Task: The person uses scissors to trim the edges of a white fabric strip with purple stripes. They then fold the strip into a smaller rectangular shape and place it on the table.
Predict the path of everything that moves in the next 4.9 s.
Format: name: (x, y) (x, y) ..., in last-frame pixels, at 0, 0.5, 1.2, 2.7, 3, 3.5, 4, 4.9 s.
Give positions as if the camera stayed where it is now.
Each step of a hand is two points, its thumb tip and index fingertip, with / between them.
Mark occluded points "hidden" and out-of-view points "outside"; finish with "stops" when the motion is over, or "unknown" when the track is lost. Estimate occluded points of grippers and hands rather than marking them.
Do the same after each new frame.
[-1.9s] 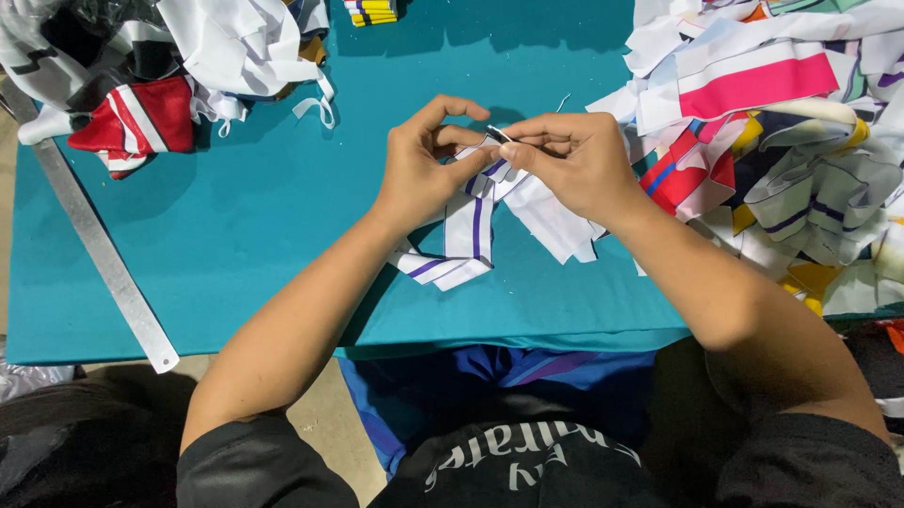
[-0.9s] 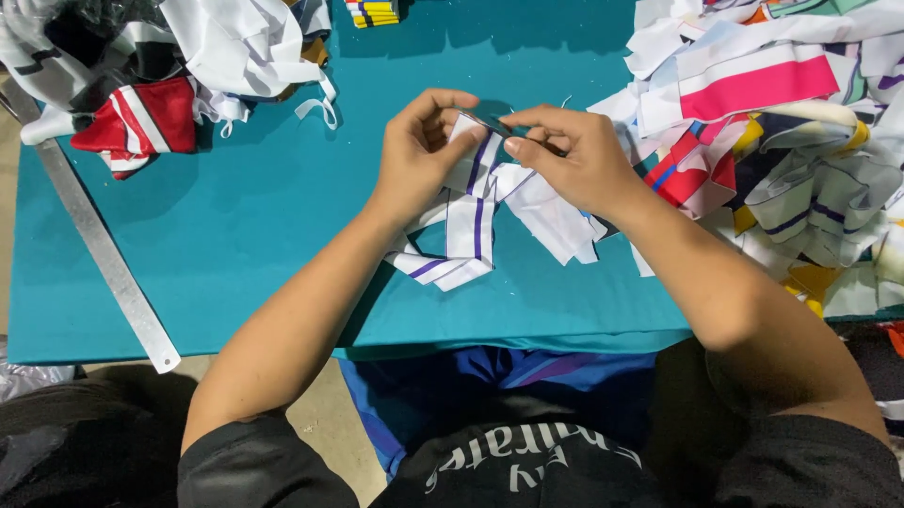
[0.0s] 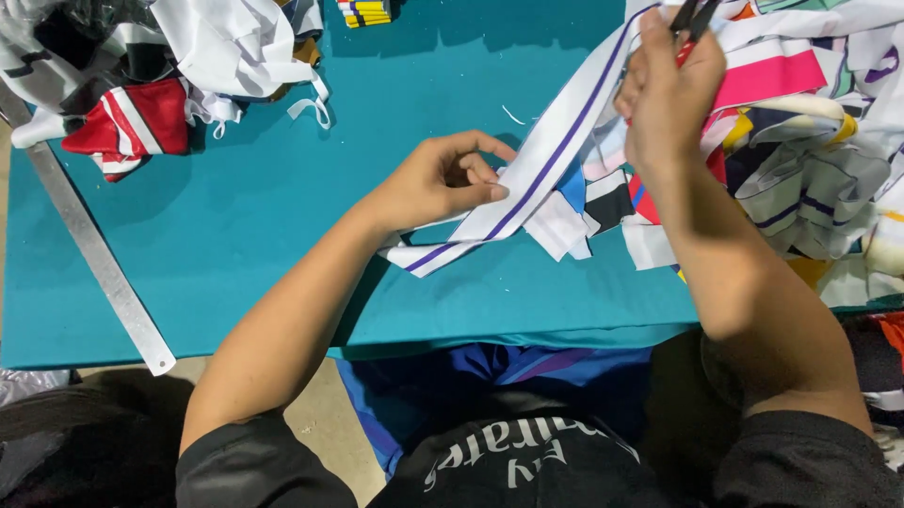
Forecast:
white fabric strip with purple stripe: (537, 162) (426, 150) (473, 124) (470, 150) (468, 146) (480, 137) (480, 113) (455, 122)
red and green thread snips: (689, 28) (563, 110) (565, 87) (544, 113) (541, 116) (568, 112) (599, 43) outside
left hand: (505, 195)/(516, 164) (407, 93)/(398, 77) (481, 138)/(487, 149) (440, 101)/(456, 103) (426, 100)/(438, 76) (464, 115)/(445, 59) (461, 117)/(505, 137) (484, 142)/(448, 84)
right hand: (648, 17)/(659, 49) (523, 109)/(539, 113) (542, 96)/(535, 118) (519, 148)/(526, 152) (513, 147)/(519, 152) (540, 117)/(550, 125) (587, 71)/(612, 13) (492, 158)/(504, 179)

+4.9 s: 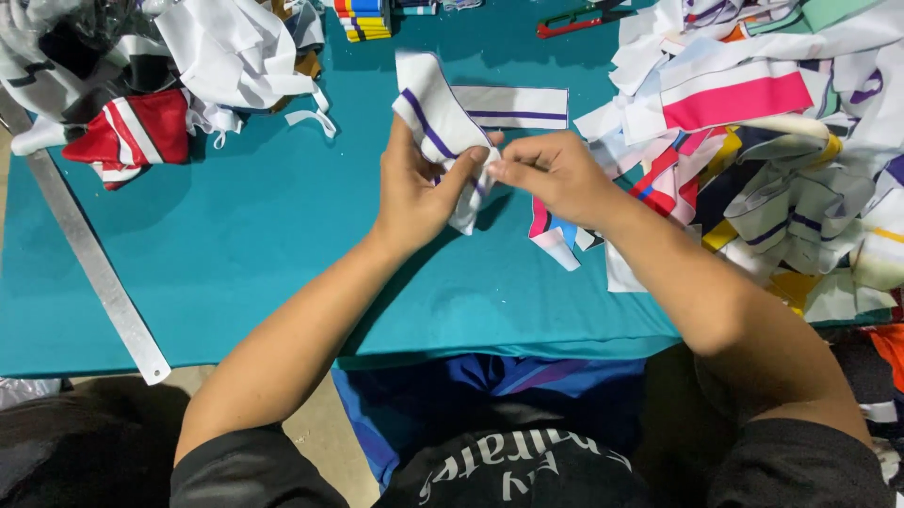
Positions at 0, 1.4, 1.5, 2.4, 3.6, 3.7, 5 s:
white fabric strip with purple stripe: (455, 134) (493, 139) (499, 140) (559, 72) (509, 167) (507, 164) (472, 139)
pink, blue and white fabric piece: (558, 233) (580, 165) (615, 156) hidden hidden hidden (628, 142)
left hand: (483, 153)/(448, 97) (451, 120)/(457, 153) (465, 137)/(471, 154) (490, 150)/(492, 78) (503, 118)/(480, 170) (484, 112)/(466, 163) (450, 105)/(452, 59)
right hand: (491, 168)/(502, 190) (606, 207)/(589, 200) (642, 190)/(645, 166) (571, 16)/(548, 40) (504, 148)/(490, 130) (532, 164)/(521, 127) (488, 172)/(497, 188)

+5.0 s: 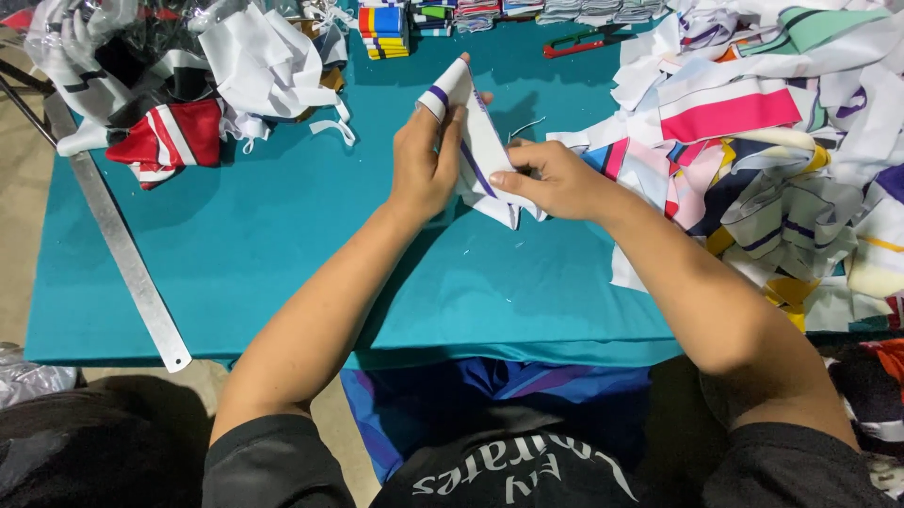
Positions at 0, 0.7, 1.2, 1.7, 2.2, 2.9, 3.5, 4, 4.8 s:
white fabric strip with purple stripe: (477, 148) (513, 171) (515, 169) (518, 167) (514, 169) (509, 165) (502, 163) (505, 162) (517, 163)
left hand: (458, 116)/(461, 75) (477, 116)/(466, 121) (484, 117)/(478, 142) (461, 135)/(450, 153) (486, 135)/(482, 151) (479, 158)/(497, 151) (473, 142)/(489, 149) (468, 159)/(497, 150) (496, 147)/(513, 139)
right hand: (493, 180)/(501, 195) (510, 150)/(509, 159) (504, 169)/(515, 177) (518, 166)/(517, 165) (516, 169)/(522, 175) (525, 164)/(521, 165) (525, 177)/(515, 171) (520, 158)/(510, 138) (514, 154)/(508, 145)

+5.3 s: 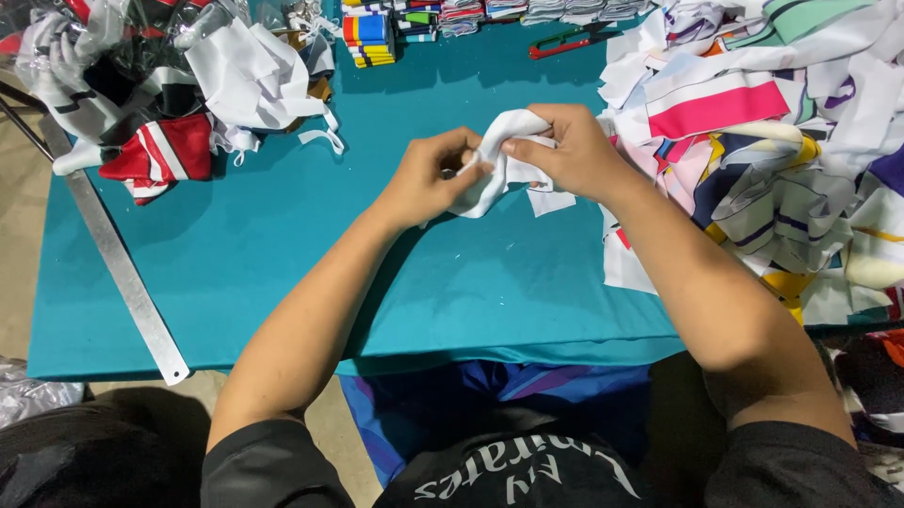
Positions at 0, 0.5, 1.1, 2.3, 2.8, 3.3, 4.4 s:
white fabric strip with purple stripe: (501, 158) (490, 166) (476, 185) (481, 138) (488, 119) (476, 147) (487, 148)
left hand: (486, 165)/(486, 163) (473, 135)/(485, 142) (439, 136)/(433, 158) (439, 117)/(423, 152) (451, 116)/(451, 125) (488, 157)/(497, 153) (476, 146)/(470, 146)
right hand: (505, 146)/(500, 133) (516, 131)/(506, 140) (504, 178)/(494, 174) (514, 122)/(510, 128) (522, 118)/(516, 127) (509, 145)/(493, 140) (505, 139)/(499, 132)

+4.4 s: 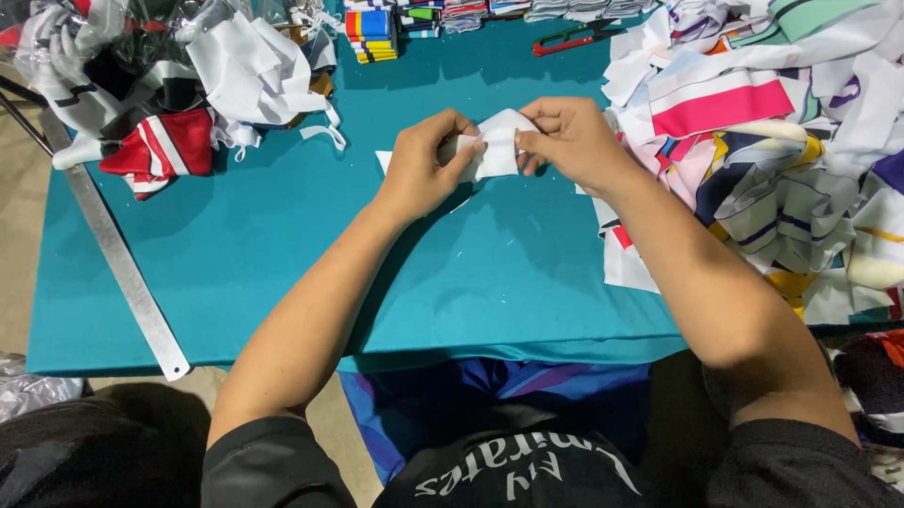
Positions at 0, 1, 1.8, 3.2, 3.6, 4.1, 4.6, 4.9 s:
white fabric strip with purple stripe: (490, 145) (472, 154) (472, 152) (527, 117) (524, 100) (500, 88) (486, 156) (477, 160)
left hand: (479, 143)/(474, 143) (495, 153)/(508, 149) (490, 149)/(484, 142) (447, 138)/(424, 138) (436, 147)/(430, 133) (360, 80)/(364, 74) (453, 159)/(445, 173) (458, 154)/(453, 174)
right hand: (509, 136)/(502, 129) (507, 150)/(493, 146) (495, 148)/(491, 153) (664, 23)/(668, 18) (676, 26)/(687, 6) (639, 57)/(621, 49) (536, 163)/(527, 141) (521, 124)/(513, 122)

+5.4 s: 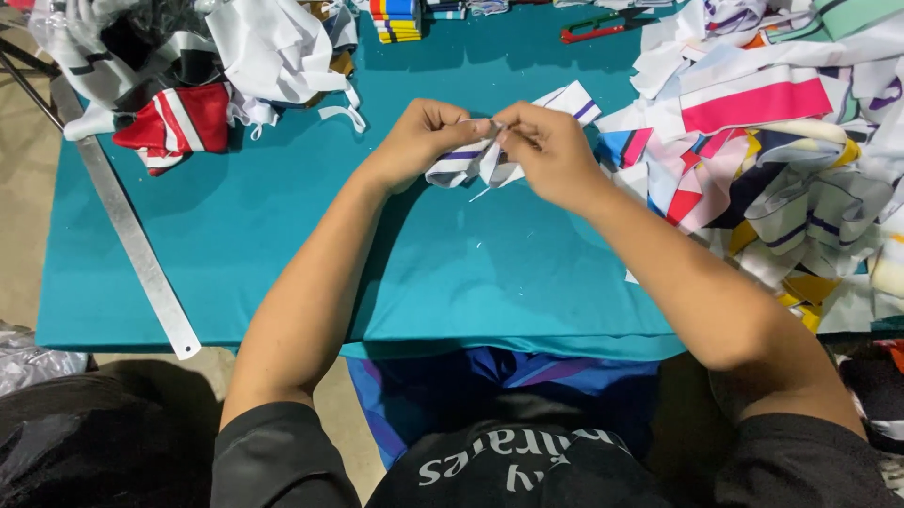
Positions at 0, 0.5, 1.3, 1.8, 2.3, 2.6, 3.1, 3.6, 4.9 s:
white fabric strip with purple stripe: (508, 141) (520, 133) (560, 83) (501, 133) (484, 118) (480, 112) (476, 108) (492, 183) (496, 169)
left hand: (490, 129)/(461, 157) (477, 150)/(480, 105) (505, 169)/(543, 145) (484, 113)/(488, 138) (458, 94)/(467, 91) (452, 86)/(445, 99) (465, 103)/(454, 75) (428, 291)/(415, 240) (463, 143)/(440, 176)
right hand: (500, 137)/(481, 138) (551, 142)/(543, 135) (572, 108)/(545, 37) (496, 151)/(472, 108) (502, 134)/(514, 136) (510, 120)/(500, 122) (496, 160)/(486, 148) (503, 150)/(505, 161) (543, 132)/(538, 138)

